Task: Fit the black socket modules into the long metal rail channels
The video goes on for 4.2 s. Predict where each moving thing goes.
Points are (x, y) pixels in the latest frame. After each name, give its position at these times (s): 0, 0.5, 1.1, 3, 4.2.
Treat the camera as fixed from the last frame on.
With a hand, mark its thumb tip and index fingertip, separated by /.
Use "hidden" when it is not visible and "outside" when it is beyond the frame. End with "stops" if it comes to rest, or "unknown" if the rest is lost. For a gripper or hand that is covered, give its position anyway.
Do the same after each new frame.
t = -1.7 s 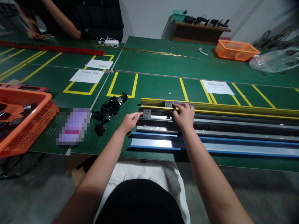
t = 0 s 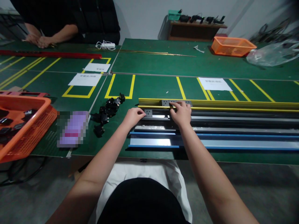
black socket module with grey face: (148, 113) (159, 114) (167, 114) (171, 114) (171, 114)
black socket module with grey face: (99, 131) (99, 131) (99, 131) (99, 131) (124, 112)
left hand: (145, 115)/(145, 116) (157, 115)/(156, 116) (168, 115)/(166, 116) (107, 133)/(97, 124) (127, 112)/(122, 108)

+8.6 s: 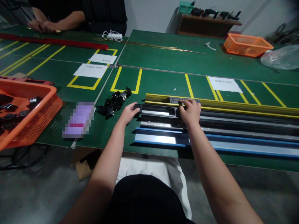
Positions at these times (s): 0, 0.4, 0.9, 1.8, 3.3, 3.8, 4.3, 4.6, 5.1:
black socket module with grey face: (138, 108) (138, 109) (139, 108) (142, 109) (171, 112) stops
left hand: (141, 109)/(139, 103) (141, 109)/(139, 102) (141, 109)/(139, 104) (138, 107)/(140, 107) (166, 114)/(167, 115) (159, 113)/(164, 112) (121, 113)/(122, 113) (113, 113)/(107, 109) (113, 116)/(107, 110)

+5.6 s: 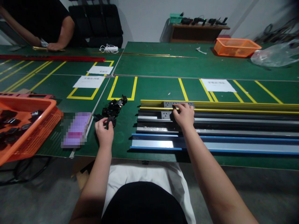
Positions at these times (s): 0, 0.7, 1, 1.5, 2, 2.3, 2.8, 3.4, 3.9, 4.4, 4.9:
black socket module with grey face: (110, 123) (115, 123) (121, 118) (132, 113) (134, 115) (134, 115) (134, 116) (134, 115) (137, 115) (140, 115) (145, 115)
left hand: (111, 123)/(108, 119) (117, 125)/(114, 119) (123, 119)/(120, 112) (133, 111)/(130, 111) (135, 113)/(134, 112) (136, 113)/(135, 114) (136, 114)/(135, 115) (136, 114)/(135, 115) (135, 112)/(137, 114) (132, 112)/(136, 114) (138, 114)/(141, 115)

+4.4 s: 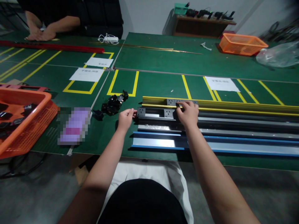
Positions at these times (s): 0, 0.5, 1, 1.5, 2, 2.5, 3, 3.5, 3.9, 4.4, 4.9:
black socket module with grey face: (142, 113) (147, 113) (147, 112) (153, 113) (160, 113) stops
black socket module with grey face: (113, 110) (113, 110) (113, 110) (113, 110) (113, 110) (113, 110) (113, 110) (113, 110) (111, 110) (115, 116) (127, 123)
left hand: (134, 109)/(137, 111) (140, 112)/(143, 112) (138, 111)/(143, 112) (146, 112)/(150, 113) (156, 114)/(157, 118) (144, 114)/(147, 112) (115, 114)/(116, 113) (114, 112)/(111, 111) (115, 110)/(110, 104) (117, 116)/(111, 110) (129, 124)/(127, 115)
right hand: (179, 108)/(177, 103) (182, 107)/(178, 103) (194, 106)/(189, 102) (184, 108)/(180, 104) stops

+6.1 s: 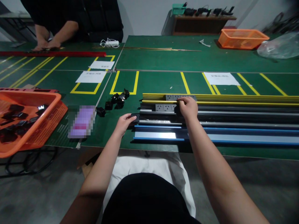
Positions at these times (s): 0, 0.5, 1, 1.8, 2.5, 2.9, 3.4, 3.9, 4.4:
black socket module with grey face: (135, 118) (137, 117) (139, 118) (158, 118) (179, 118) (188, 119) hidden hidden hidden
left hand: (136, 117)/(136, 116) (139, 117)/(139, 116) (137, 118)/(135, 118) (155, 119)/(154, 120) (178, 120)/(174, 121) (189, 120)/(184, 121) (183, 113)/(182, 118) (121, 101)/(119, 100) (126, 109)/(121, 103)

